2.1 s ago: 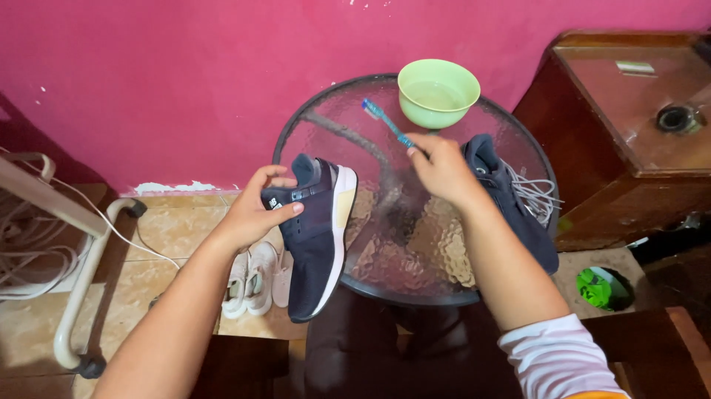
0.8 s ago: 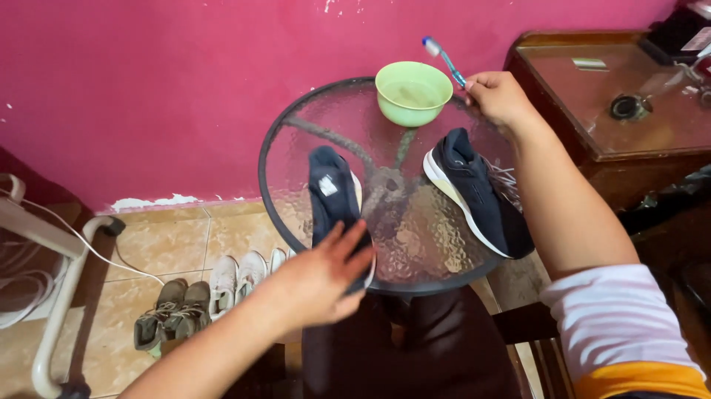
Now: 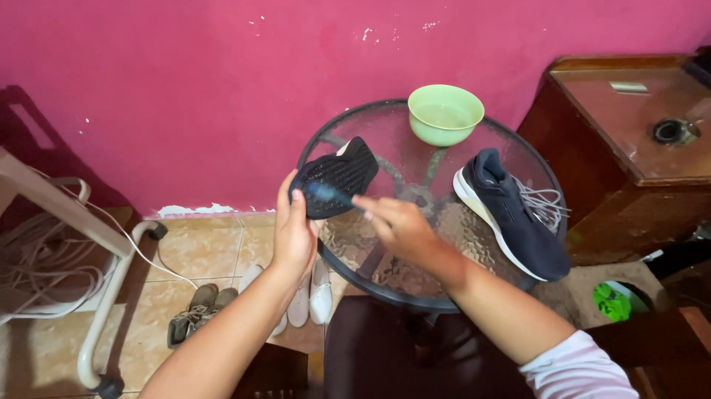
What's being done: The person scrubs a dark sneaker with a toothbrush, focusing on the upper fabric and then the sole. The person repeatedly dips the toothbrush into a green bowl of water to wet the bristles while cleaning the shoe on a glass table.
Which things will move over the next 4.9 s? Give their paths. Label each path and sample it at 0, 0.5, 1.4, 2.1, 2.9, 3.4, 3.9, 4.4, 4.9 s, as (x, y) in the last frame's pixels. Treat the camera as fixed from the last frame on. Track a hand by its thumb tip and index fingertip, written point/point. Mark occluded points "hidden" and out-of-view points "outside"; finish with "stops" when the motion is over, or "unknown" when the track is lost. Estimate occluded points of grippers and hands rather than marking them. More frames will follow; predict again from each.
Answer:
navy sneaker without laces: (334, 181) (347, 183) (351, 184) (342, 178) (355, 184) (369, 203) (374, 223) (378, 230) (379, 229)
blue toothbrush: (342, 198) (356, 185) (338, 222) (359, 191) (364, 218) (399, 226) (387, 265) (415, 241) (396, 275)
left hand: (295, 191)/(293, 171) (305, 196)/(302, 175) (290, 199)/(313, 187) (291, 195)/(295, 187) (301, 198)/(305, 183) (322, 221)/(324, 203) (310, 250)/(316, 231) (317, 260)/(322, 243) (317, 258)/(312, 241)
right hand: (370, 215)/(354, 201) (381, 203)/(367, 191) (370, 232)/(363, 230) (384, 210)/(370, 195) (385, 234)/(381, 225) (416, 244)/(412, 234) (409, 284)/(407, 270) (436, 256)/(431, 244) (421, 284)/(414, 271)

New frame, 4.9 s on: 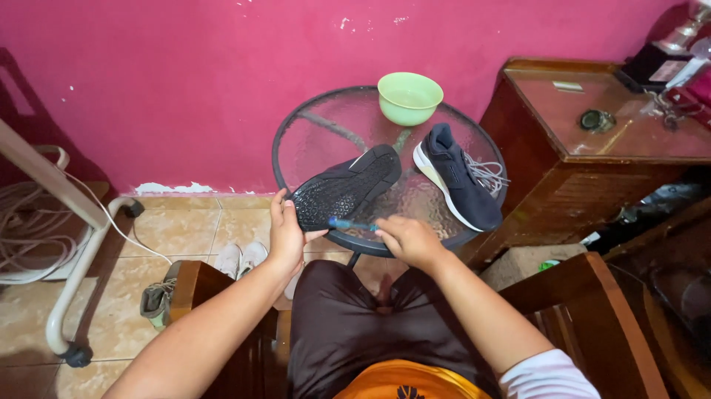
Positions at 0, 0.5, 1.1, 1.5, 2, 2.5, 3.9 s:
navy sneaker without laces: (344, 188) (340, 185) (354, 190) (361, 199) (368, 209) (368, 207) (365, 213)
blue toothbrush: (358, 226) (391, 187) (371, 205) (371, 200) (383, 202) (359, 239) (414, 181)
left hand: (287, 201)/(283, 190) (279, 198)/(288, 191) (299, 201)/(305, 192) (311, 205)/(316, 195) (338, 220)/(337, 203) (355, 251)/(341, 207) (343, 230)/(333, 213)
right hand: (379, 233)/(374, 224) (403, 201)/(403, 194) (389, 218)/(387, 209) (384, 214)/(384, 205) (394, 220)/(395, 215) (379, 246)/(375, 234) (426, 199)/(425, 193)

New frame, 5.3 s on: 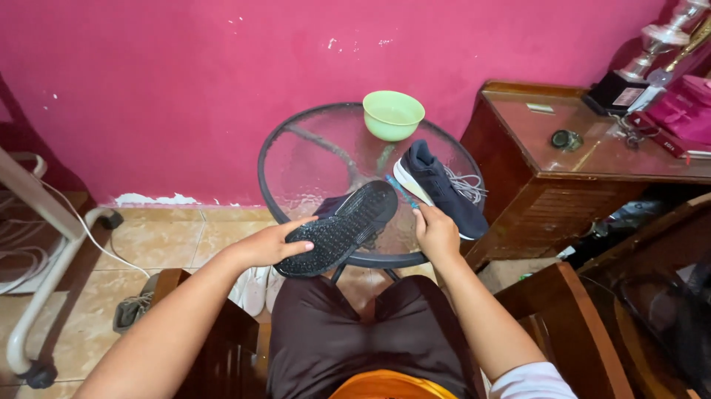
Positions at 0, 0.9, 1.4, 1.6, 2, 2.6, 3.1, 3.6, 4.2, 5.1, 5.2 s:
navy sneaker without laces: (339, 227) (334, 220) (332, 221) (333, 220) (336, 222) (341, 223) (347, 223) (348, 224) (347, 223) (354, 223) (355, 222)
blue toothbrush: (405, 195) (391, 215) (398, 206) (405, 196) (400, 195) (410, 193) (370, 226) (402, 199) (363, 245) (370, 227) (349, 258)
left hand: (316, 245)/(320, 217) (308, 218)/(313, 214) (314, 227)/(322, 220) (316, 226)/(325, 220) (312, 224)/(319, 216) (317, 225)/(322, 215) (322, 229)/(328, 217) (334, 247)/(331, 218) (328, 260)/(323, 210) (337, 287)/(345, 214) (332, 287)/(341, 217)
right hand: (414, 212)/(416, 206) (406, 236)/(410, 234) (412, 221)/(412, 213) (414, 214)/(414, 205) (412, 209)/(411, 202) (421, 210)/(424, 203) (388, 242)/(388, 236) (412, 217)/(414, 206) (379, 259)/(378, 253) (380, 245)/(386, 245) (368, 273)/(369, 266)

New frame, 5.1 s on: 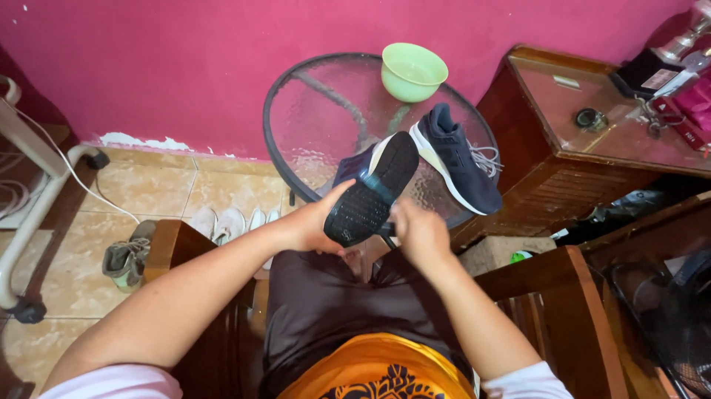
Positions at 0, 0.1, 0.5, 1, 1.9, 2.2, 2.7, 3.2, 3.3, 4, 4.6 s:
blue toothbrush: (383, 193) (358, 223) (348, 240) (379, 229) (397, 205) (405, 194) (371, 212) (398, 183) (370, 219) (388, 186) (390, 177)
left hand: (348, 254)/(362, 177) (343, 252)/(356, 181) (337, 189)/(350, 183) (349, 205)/(360, 187) (332, 189)/(353, 176) (331, 189)/(351, 175) (328, 184)/(345, 172) (338, 188)/(353, 176) (330, 187)/(347, 176) (336, 198)/(350, 180) (327, 180)/(342, 168)
right hand: (392, 213)/(398, 214) (378, 241)/(379, 233) (372, 255)/(370, 245) (390, 248)/(393, 239) (412, 228)/(413, 224) (422, 213)/(419, 208) (388, 225)/(391, 227) (408, 202)/(409, 197) (393, 224)/(393, 217) (405, 200)/(404, 193) (406, 194)/(408, 188)

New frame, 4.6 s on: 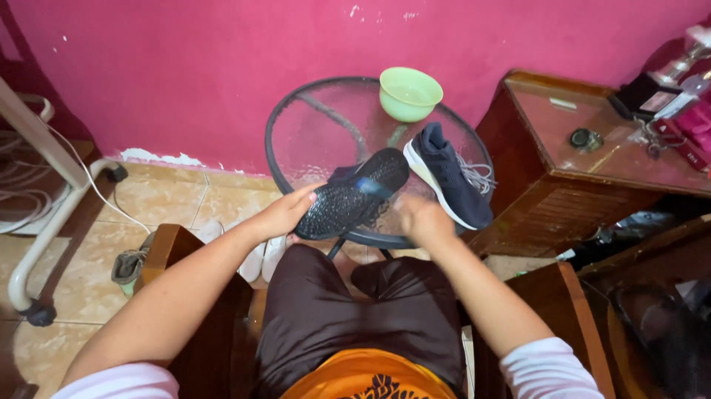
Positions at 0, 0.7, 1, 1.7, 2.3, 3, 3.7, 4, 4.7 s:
blue toothbrush: (382, 192) (405, 179) (383, 201) (363, 227) (348, 224) (338, 235) (336, 237) (323, 249) (351, 234)
left hand: (316, 191)/(331, 181) (311, 190)/(327, 183) (312, 190)/(325, 184) (314, 191)/(331, 180) (322, 195)/(339, 185) (311, 191)/(342, 193) (322, 200)/(339, 192) (325, 190)/(342, 183) (315, 186)/(332, 181)
right hand: (397, 207)/(400, 202) (416, 196)/(416, 186) (396, 215)/(398, 211) (378, 242)/(378, 236) (367, 247)/(371, 231) (362, 251)/(362, 245) (359, 252)/(360, 245) (347, 263)/(352, 257) (364, 252)/(368, 247)

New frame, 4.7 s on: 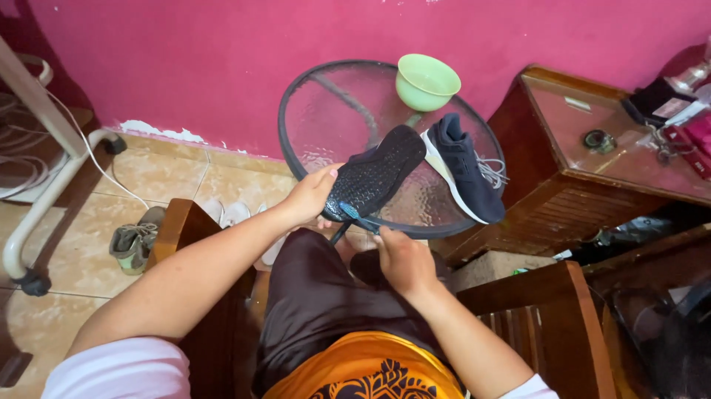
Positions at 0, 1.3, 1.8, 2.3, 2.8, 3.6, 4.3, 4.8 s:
blue toothbrush: (363, 222) (394, 195) (400, 179) (410, 171) (424, 162) (404, 174) (410, 183) (432, 174)
right hand: (376, 241)/(379, 236) (406, 216)/(406, 212) (415, 195)/(416, 193) (420, 190)/(423, 186) (432, 179)/(435, 177) (415, 192)/(416, 189) (422, 202)/(423, 196) (437, 192)/(439, 191)

